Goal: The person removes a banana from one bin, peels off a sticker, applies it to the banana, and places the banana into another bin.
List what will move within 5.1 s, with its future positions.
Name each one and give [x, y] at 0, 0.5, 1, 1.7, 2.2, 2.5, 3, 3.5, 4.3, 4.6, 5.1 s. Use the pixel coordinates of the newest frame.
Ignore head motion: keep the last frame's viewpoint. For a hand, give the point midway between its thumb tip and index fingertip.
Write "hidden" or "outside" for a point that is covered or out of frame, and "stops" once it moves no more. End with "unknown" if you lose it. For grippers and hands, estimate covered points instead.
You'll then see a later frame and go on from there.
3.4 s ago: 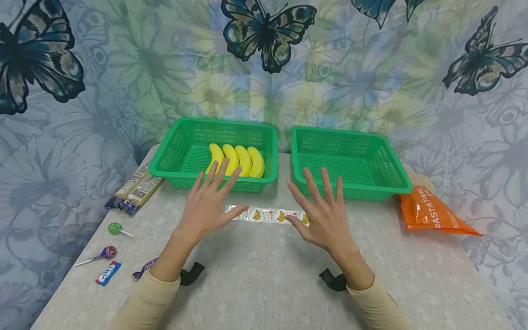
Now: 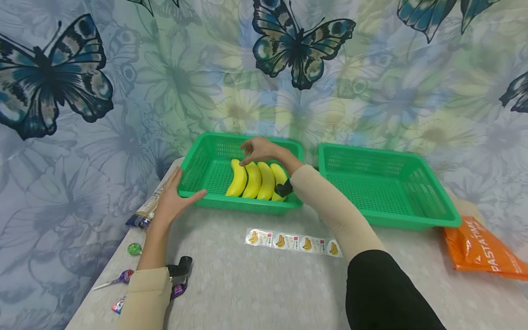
yellow banana: [239, 178] [239, 178] [238, 180] [237, 180] [241, 176] [250, 169] [273, 165] [300, 173] [335, 221] [339, 249] [335, 283]
right hand: [233, 157] [231, 168] [231, 171] [228, 173] [232, 166] [240, 160] [263, 152] [290, 159] [321, 208] [323, 230] [319, 260]

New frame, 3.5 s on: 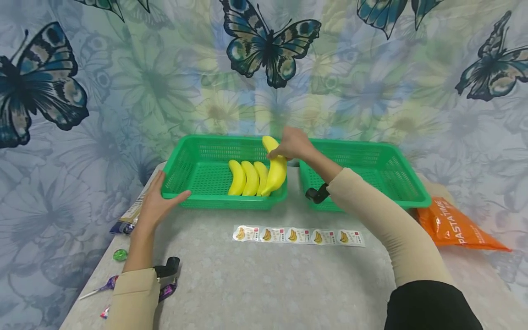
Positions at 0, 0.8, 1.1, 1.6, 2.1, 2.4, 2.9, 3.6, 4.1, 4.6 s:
yellow banana: [277, 167] [310, 209] [315, 235] [314, 268] [312, 285] stops
right hand: [269, 155] [299, 199] [302, 220] [301, 249] [299, 268] stops

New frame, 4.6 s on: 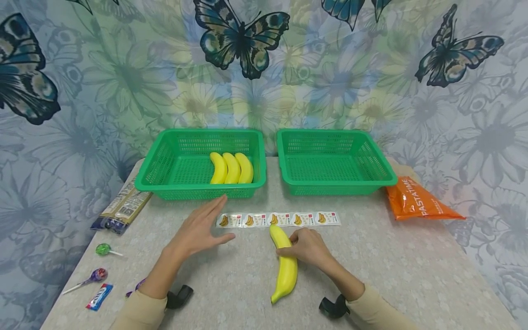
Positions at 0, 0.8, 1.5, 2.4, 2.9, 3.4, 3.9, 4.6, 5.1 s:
left hand: [224, 216] [216, 225] [216, 226] unknown
right hand: [277, 250] [276, 249] [276, 250] [258, 225] [224, 218] [218, 219] [218, 222] [219, 219] [219, 216]

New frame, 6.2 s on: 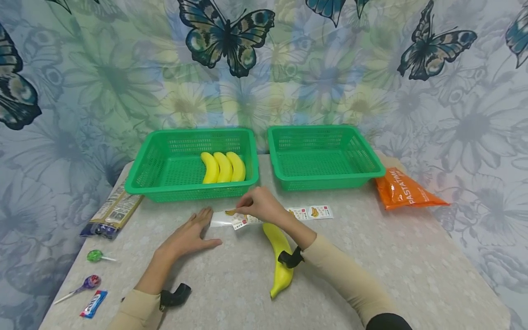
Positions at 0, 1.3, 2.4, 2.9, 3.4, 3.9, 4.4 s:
white sticker with banana picture: [238, 219] [246, 217] [265, 219] [277, 234] [281, 243] stops
right hand: [229, 212] [238, 209] [259, 212] [274, 227] [277, 236] stops

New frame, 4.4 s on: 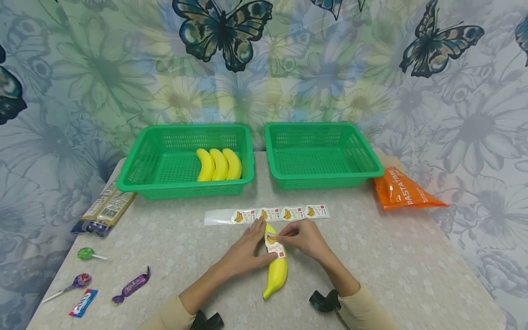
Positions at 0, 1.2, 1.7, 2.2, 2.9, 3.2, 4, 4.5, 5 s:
left hand: [264, 237] [266, 237] [266, 237] [265, 233] [263, 235] [263, 242] [264, 243] [264, 244] [269, 216]

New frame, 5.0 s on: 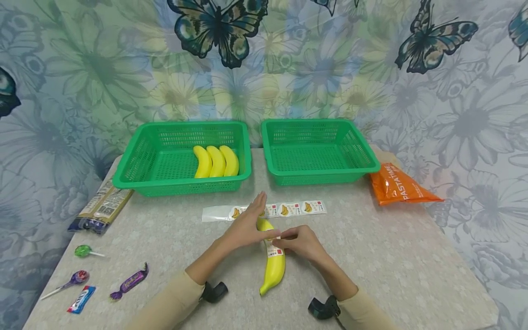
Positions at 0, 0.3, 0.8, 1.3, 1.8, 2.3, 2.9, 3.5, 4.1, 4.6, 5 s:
yellow banana: [276, 255] [276, 256] [276, 255] [276, 257] [276, 258] [283, 247] [315, 215] [339, 153] [339, 142] [338, 153] [340, 158]
white sticker with banana picture: [274, 244] [274, 243] [274, 243] [273, 244] [273, 246] [281, 235] [312, 205] [335, 143] [336, 134] [335, 147] [336, 153]
left hand: [266, 213] [273, 186] [272, 158] [275, 156] unknown
right hand: [268, 240] [270, 241] [270, 240] [269, 242] [268, 242] [277, 233] [309, 201] [332, 141] [333, 133] [331, 145] [332, 152]

